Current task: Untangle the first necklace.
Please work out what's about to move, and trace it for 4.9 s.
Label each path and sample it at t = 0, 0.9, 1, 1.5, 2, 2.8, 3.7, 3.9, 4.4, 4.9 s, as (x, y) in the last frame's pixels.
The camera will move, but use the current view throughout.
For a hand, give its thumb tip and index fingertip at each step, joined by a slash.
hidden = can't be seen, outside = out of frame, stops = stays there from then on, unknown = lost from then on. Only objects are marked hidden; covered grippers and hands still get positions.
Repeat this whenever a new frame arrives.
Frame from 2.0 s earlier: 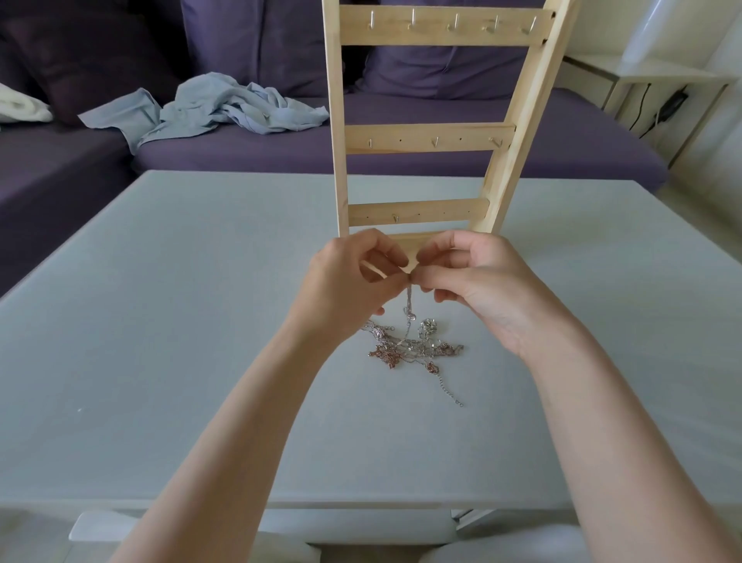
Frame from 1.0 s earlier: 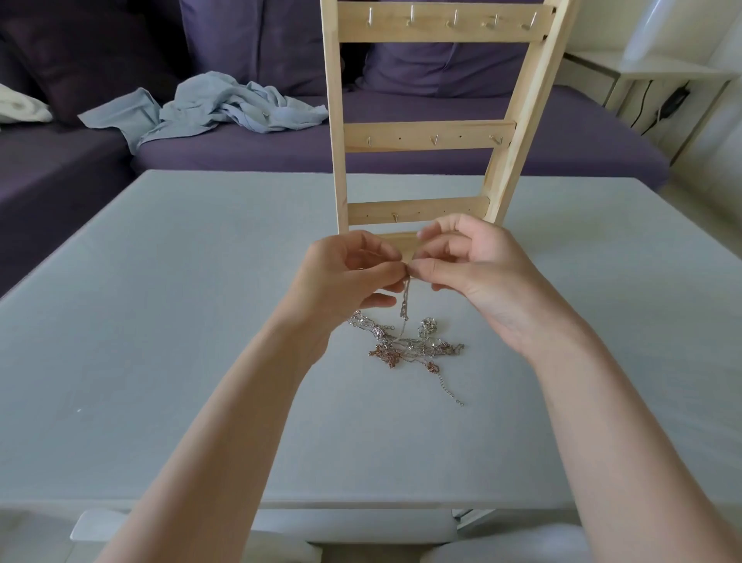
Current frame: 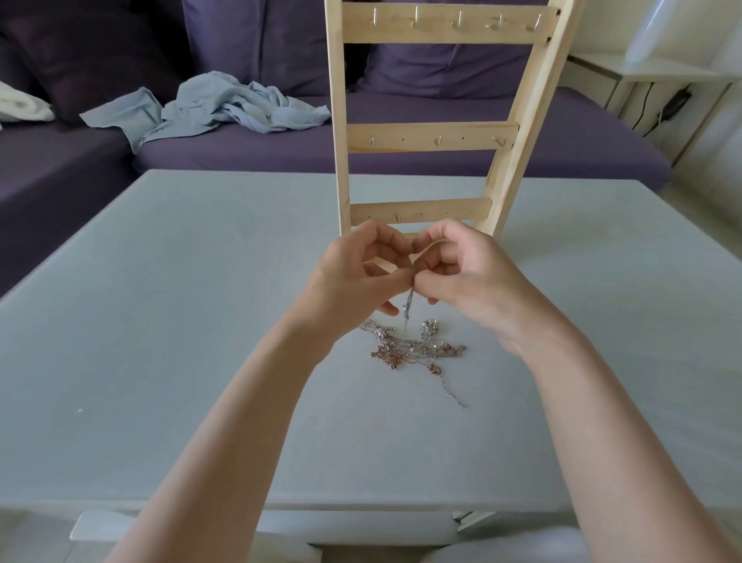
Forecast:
silver chain necklace with key pendant: (409, 300) (413, 295) (416, 286) (411, 292) (395, 275) (402, 296) (414, 304) (407, 298) (405, 307) (411, 288)
left hand: (412, 272)/(414, 255) (413, 268)/(418, 266) (412, 260)/(417, 259) (408, 271)/(408, 268) (397, 270)/(398, 270) (397, 271)/(407, 282) (414, 270)/(420, 278) (405, 269)/(413, 280) (410, 276)/(408, 283) (400, 260)/(409, 271)
right hand: (409, 281)/(409, 254) (420, 266)/(417, 244) (417, 259)/(417, 239) (407, 268)/(413, 244) (413, 259)/(415, 239) (398, 277)/(404, 250) (409, 275)/(400, 244) (403, 274)/(402, 235) (411, 287)/(411, 255) (407, 261)/(416, 229)

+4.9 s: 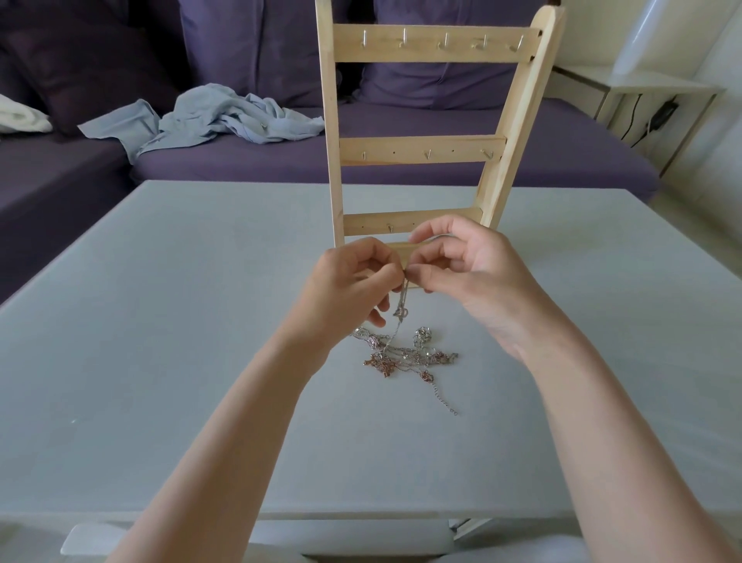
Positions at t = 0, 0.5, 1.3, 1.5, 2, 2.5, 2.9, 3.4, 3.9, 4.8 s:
silver chain necklace with key pendant: (402, 297) (413, 307) (395, 290) (395, 298) (400, 307) (399, 333) (391, 309) (392, 312) (387, 338) (426, 299)
left hand: (392, 270)/(400, 281) (409, 281)/(402, 279) (391, 263)/(380, 252) (394, 271)/(387, 259) (410, 271)/(397, 269) (406, 293)/(410, 294) (389, 283)/(395, 286) (397, 278)/(404, 288) (396, 316)/(406, 328) (413, 280)/(430, 290)
right hand: (399, 271)/(406, 240) (409, 283)/(412, 257) (391, 263)/(401, 231) (394, 277)/(401, 243) (402, 288)/(403, 255) (391, 309)/(395, 285) (403, 285)/(407, 259) (391, 289)/(390, 261) (376, 329)/(388, 302) (424, 274)/(431, 255)

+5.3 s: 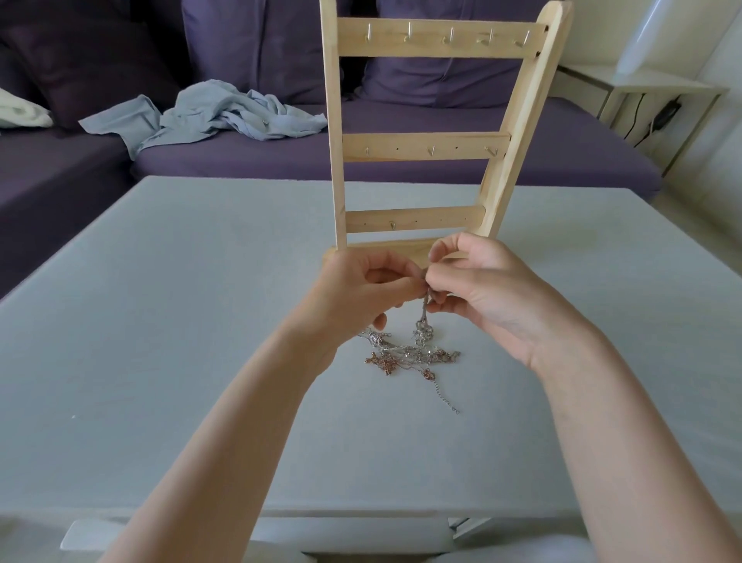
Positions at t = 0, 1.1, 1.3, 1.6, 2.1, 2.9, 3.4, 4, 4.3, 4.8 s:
silver chain necklace with key pendant: (424, 308) (413, 297) (408, 290) (424, 306) (419, 291) (420, 274) (408, 284) (417, 283) (423, 278) (406, 275)
left hand: (424, 288)/(428, 288) (404, 270)/(415, 288) (403, 265)/(417, 285) (418, 275)/(424, 286) (408, 265)/(418, 281) (425, 278)/(418, 265) (408, 261)/(401, 256) (413, 263)/(406, 262) (415, 266)/(411, 267) (401, 246)/(398, 249)
right hand: (421, 280)/(424, 260) (414, 271)/(421, 244) (416, 266)/(427, 236) (424, 279)/(435, 252) (417, 261)/(424, 232) (422, 252)/(426, 232) (424, 251)/(429, 235) (419, 267)/(422, 270) (436, 252)/(441, 257) (418, 256)/(418, 263)

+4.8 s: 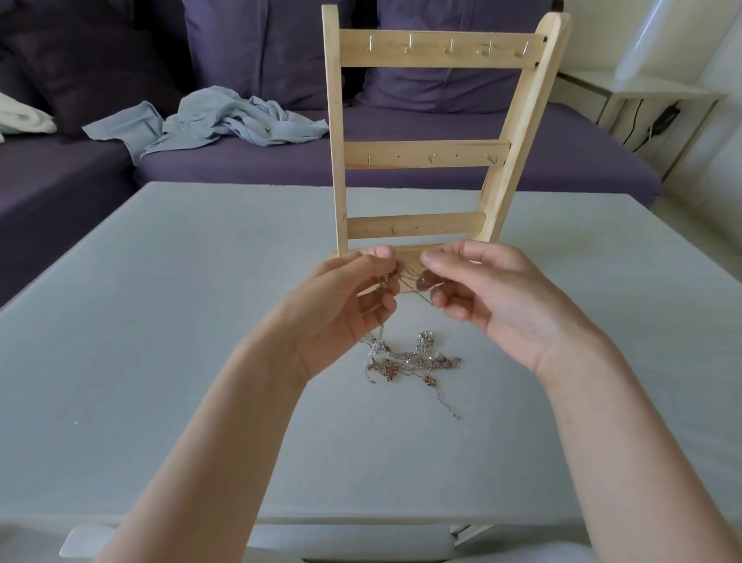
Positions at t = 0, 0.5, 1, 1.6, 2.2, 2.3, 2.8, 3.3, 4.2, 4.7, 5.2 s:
silver chain necklace with key pendant: (407, 282) (432, 299) (417, 291) (417, 293) (418, 297) (419, 295) (417, 300) (409, 299) (412, 311) (407, 320) (414, 323)
left hand: (402, 254)/(399, 256) (391, 261)/(389, 255) (414, 274)/(417, 275) (405, 274)/(405, 269) (428, 273)/(413, 268) (426, 275)/(414, 269) (415, 285)/(412, 279) (403, 286)/(404, 277) (410, 293)/(416, 290) (424, 298)/(415, 276) (434, 297)/(428, 281)
right hand: (419, 263)/(419, 270) (417, 275)/(417, 278) (417, 279)/(411, 284) (418, 276)/(412, 283) (422, 276)/(411, 285) (419, 274)/(412, 283) (414, 284)/(410, 291) (410, 285)/(404, 294) (414, 292)/(412, 264) (415, 294)/(414, 270) (413, 294)/(417, 270)

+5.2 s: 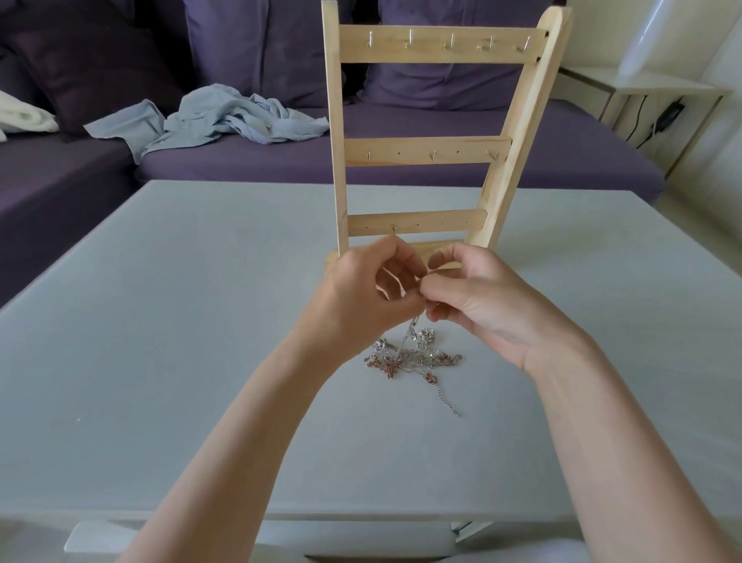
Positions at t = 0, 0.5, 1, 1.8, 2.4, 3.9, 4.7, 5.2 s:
silver chain necklace with key pendant: (414, 320) (418, 336) (424, 331) (403, 308) (406, 296) (402, 302) (420, 307) (426, 308)
left hand: (434, 294)/(429, 278) (426, 314)/(431, 280) (424, 296)/(416, 268) (404, 275)/(400, 250) (407, 251)/(397, 242) (400, 271)/(406, 275) (422, 282)/(422, 289) (418, 292)/(429, 293)
right hand: (414, 291)/(417, 267) (413, 304)/(400, 292) (403, 296)/(403, 287) (403, 275)/(409, 252) (400, 267)/(403, 241) (403, 278)/(417, 250) (416, 290)/(430, 259) (426, 292)/(442, 266)

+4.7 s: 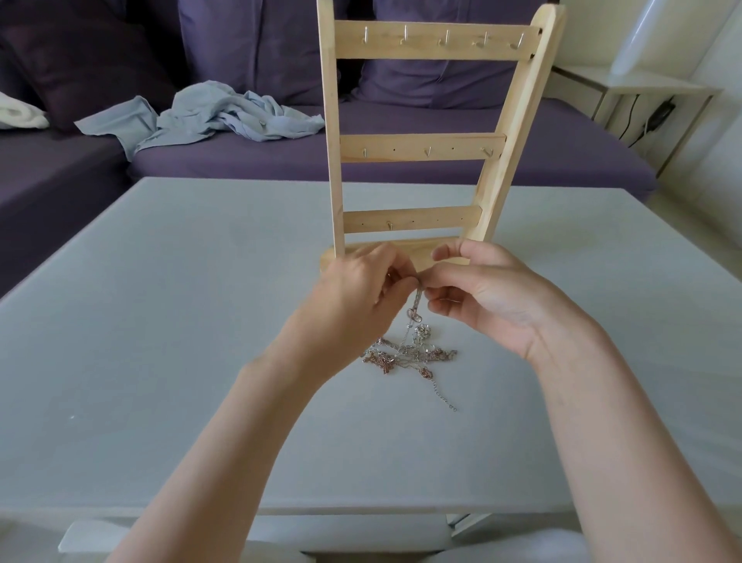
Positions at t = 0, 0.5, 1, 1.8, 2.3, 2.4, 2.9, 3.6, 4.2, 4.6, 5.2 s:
silver chain necklace with key pendant: (416, 302) (422, 303) (423, 314) (421, 305) (403, 309) (397, 309) (396, 290) (401, 316) (404, 310) (394, 301) (403, 306)
left hand: (418, 277)/(419, 284) (415, 287)/(425, 287) (427, 292)/(425, 295) (424, 283)/(421, 259) (407, 278)/(388, 268) (402, 279)/(392, 275) (396, 260)/(398, 252) (405, 288)/(411, 295) (404, 286)/(410, 293) (392, 272)/(399, 276) (405, 283)/(407, 294)
right hand: (412, 286)/(426, 254) (422, 287)/(438, 261) (420, 292)/(428, 264) (416, 282)/(427, 251) (399, 278)/(408, 244) (395, 280)/(406, 247) (396, 255)/(412, 228) (397, 290)/(412, 259) (398, 276)/(413, 241) (389, 270)/(404, 229) (401, 283)/(414, 250)

